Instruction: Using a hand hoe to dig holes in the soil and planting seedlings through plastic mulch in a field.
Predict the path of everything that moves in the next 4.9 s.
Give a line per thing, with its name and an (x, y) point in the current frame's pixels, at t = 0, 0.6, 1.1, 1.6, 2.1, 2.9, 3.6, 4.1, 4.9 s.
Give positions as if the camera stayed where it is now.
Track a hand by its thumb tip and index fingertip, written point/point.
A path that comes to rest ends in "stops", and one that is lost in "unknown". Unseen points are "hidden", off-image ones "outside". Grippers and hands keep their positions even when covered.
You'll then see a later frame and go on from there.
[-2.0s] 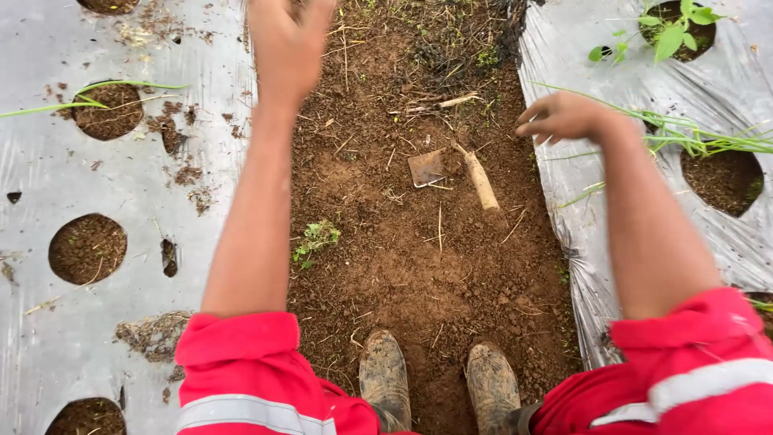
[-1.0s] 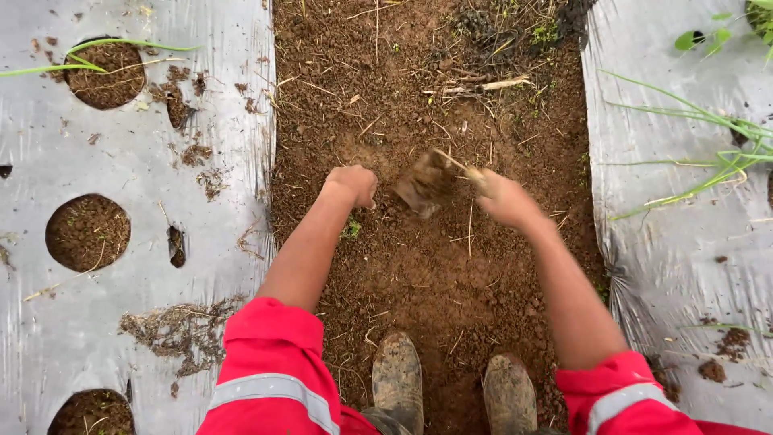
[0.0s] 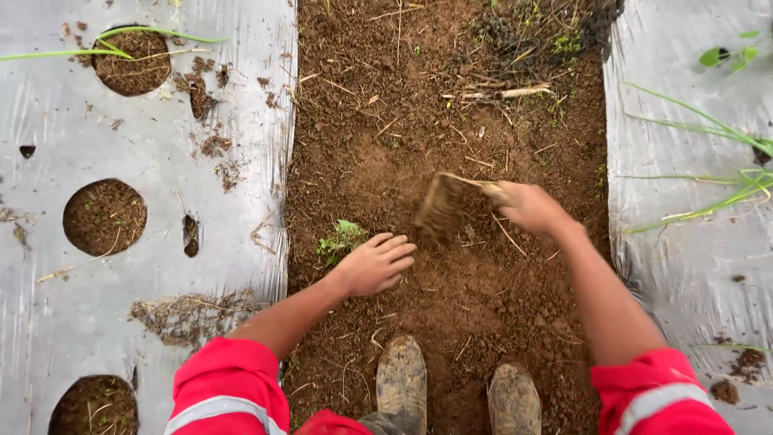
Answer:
hand hoe with wooden handle: (477, 187) (414, 102) (503, 188) (480, 128) (527, 173) (563, 177) (534, 231) (601, 113) (592, 167)
left hand: (401, 276)/(412, 258) (416, 273)/(428, 237) (429, 266)/(450, 235) (442, 289)/(464, 260) (435, 286)/(456, 255) stops
right hand: (501, 208)/(493, 201) (410, 120)/(410, 126) (520, 220)/(525, 229) (477, 153)/(475, 166) (512, 205)/(503, 216) (551, 199)/(535, 208) (515, 251)/(502, 258) (591, 132)/(595, 148) (561, 190)/(560, 200)

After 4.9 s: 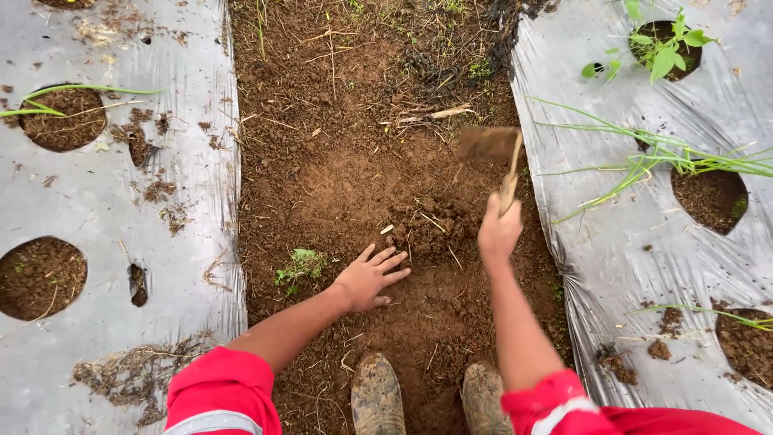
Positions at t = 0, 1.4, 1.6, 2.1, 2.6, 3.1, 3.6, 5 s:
hand hoe with wooden handle: (511, 172) (444, 209) (457, 217) (474, 197) (510, 156) (500, 245) (523, 216) (524, 217)
left hand: (390, 302)/(410, 271) (390, 292)/(402, 271) (390, 294)/(404, 274) (394, 287)/(420, 257) (398, 291)/(421, 261) (400, 285)/(428, 256) (394, 294)/(421, 264) (400, 283)/(428, 261)
right hand: (491, 195)/(493, 205) (444, 233)/(443, 247) (464, 242)/(462, 259) (464, 214)/(457, 222) (506, 176)/(502, 186) (476, 263)/(467, 269) (503, 237)/(500, 249) (489, 248)/(473, 250)

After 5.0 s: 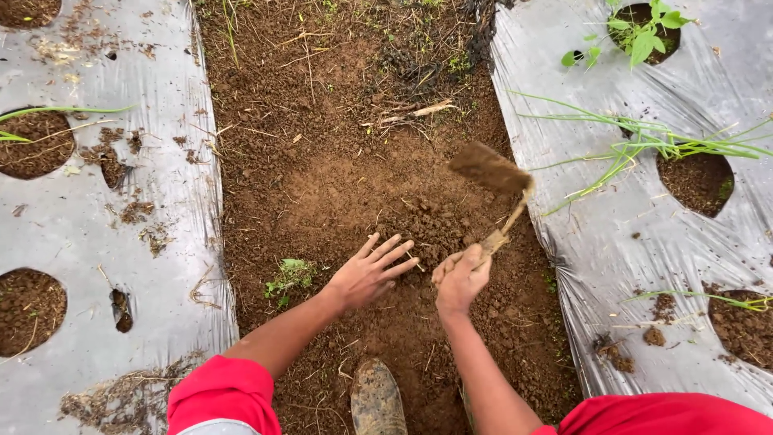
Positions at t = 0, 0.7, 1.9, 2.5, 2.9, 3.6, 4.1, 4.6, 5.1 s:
hand hoe with wooden handle: (512, 211) (443, 271) (474, 243) (514, 233) (452, 263) (449, 255) (483, 172) (491, 183) (491, 183)
handful of brown soil: hidden hidden hidden hidden hidden (418, 243) (418, 243) (407, 238) (394, 237)
left hand: (393, 286)/(419, 261) (400, 303)/(427, 280) (387, 298)/(412, 271) (389, 297)/(414, 271) (392, 293)/(417, 263) (390, 288)/(414, 262) (393, 266)/(394, 230) (396, 231)/(391, 210) (379, 220)/(382, 208)
right hand: (479, 245)/(463, 248) (427, 297)/(423, 291) (447, 264)/(443, 265) (488, 257)/(482, 262) (423, 283)/(423, 290) (435, 279)/(439, 290) (466, 192)/(478, 184) (421, 226)/(424, 211) (409, 227)/(390, 212)

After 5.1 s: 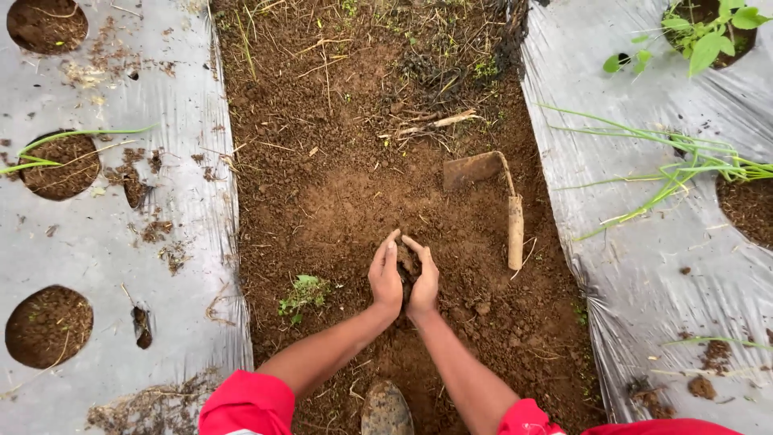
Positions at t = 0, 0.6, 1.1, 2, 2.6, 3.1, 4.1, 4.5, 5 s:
handful of brown soil: (407, 263) (552, 156) (714, 185) outside (717, 182) (705, 192) hidden hidden hidden
green onion seedling: (708, 164) (708, 164) (708, 164) (738, 158) outside outside outside outside outside
left hand: (392, 244)/(397, 230) (586, 112)/(571, 109) outside/(757, 170) (767, 145)/(701, 159) outside outside outside outside (730, 174)/outside
right hand: (423, 253)/(404, 235) (550, 155)/(533, 132) (680, 195)/(674, 174) outside (738, 179)/(737, 164) (714, 197)/(692, 179) (727, 148)/(731, 133) (687, 184)/(718, 146) (724, 224)/(722, 202)

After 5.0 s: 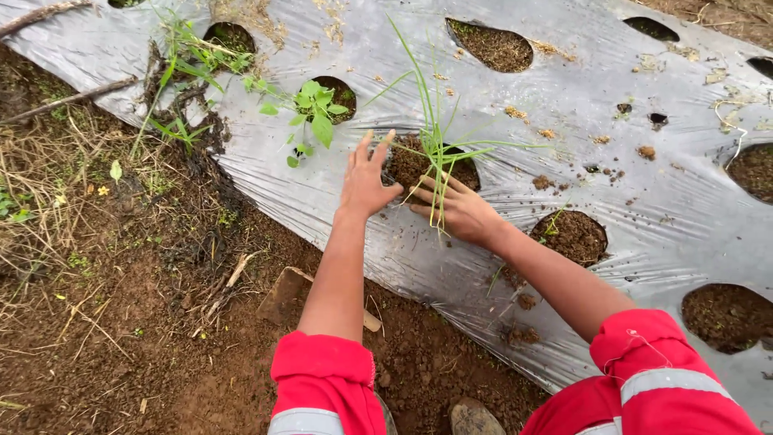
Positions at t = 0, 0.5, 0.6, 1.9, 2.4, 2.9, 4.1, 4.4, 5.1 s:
green onion seedling: (437, 147) (437, 147) (448, 152) (436, 159) (436, 156) (438, 160) (433, 160) (424, 163) (429, 168)
left hand: (400, 188)/(392, 133) (418, 185)/(422, 140) (424, 183)/(434, 143) (428, 179)/(424, 133) (437, 181)/(439, 141) (438, 167)/(437, 152) (415, 198)/(403, 148) (412, 187)/(412, 160) (392, 193)/(398, 176)
right hand: (427, 216)/(413, 206) (457, 181)/(457, 163) (453, 172)/(448, 161) (447, 180)/(463, 155) (449, 168)/(450, 161) (454, 165)/(455, 164) (439, 194)/(442, 178) (414, 210)/(417, 194) (411, 205)/(409, 202)

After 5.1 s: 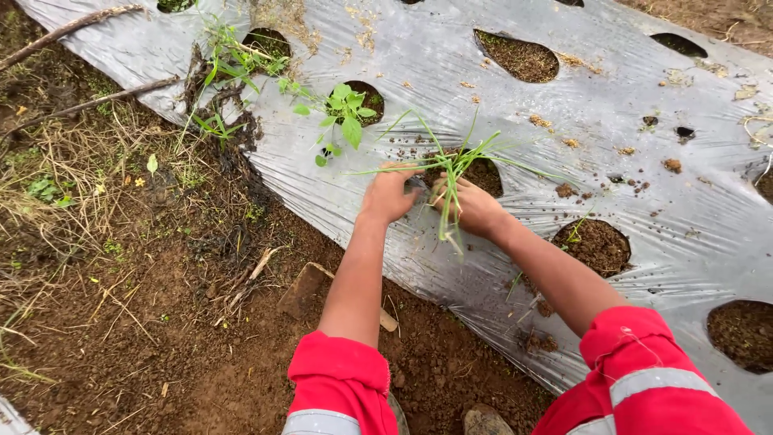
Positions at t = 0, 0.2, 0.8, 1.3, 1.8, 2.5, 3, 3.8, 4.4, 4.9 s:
left hand: (416, 191)/(422, 175) (435, 201)/(430, 158) (438, 173)/(439, 152) (442, 147)/(441, 136) (447, 143)/(456, 130) (435, 154)/(452, 143) (423, 167)/(443, 133) (428, 175)/(444, 147) (427, 204)/(440, 175) (432, 209)/(449, 179)
right hand: (434, 204)/(432, 201) (467, 198)/(466, 195) (478, 184)/(476, 182) (468, 171)/(465, 144) (470, 164)/(460, 136) (459, 183)/(452, 154) (468, 171)/(455, 138) (476, 186)/(460, 158) (462, 200)/(468, 166) (459, 209)/(463, 176)

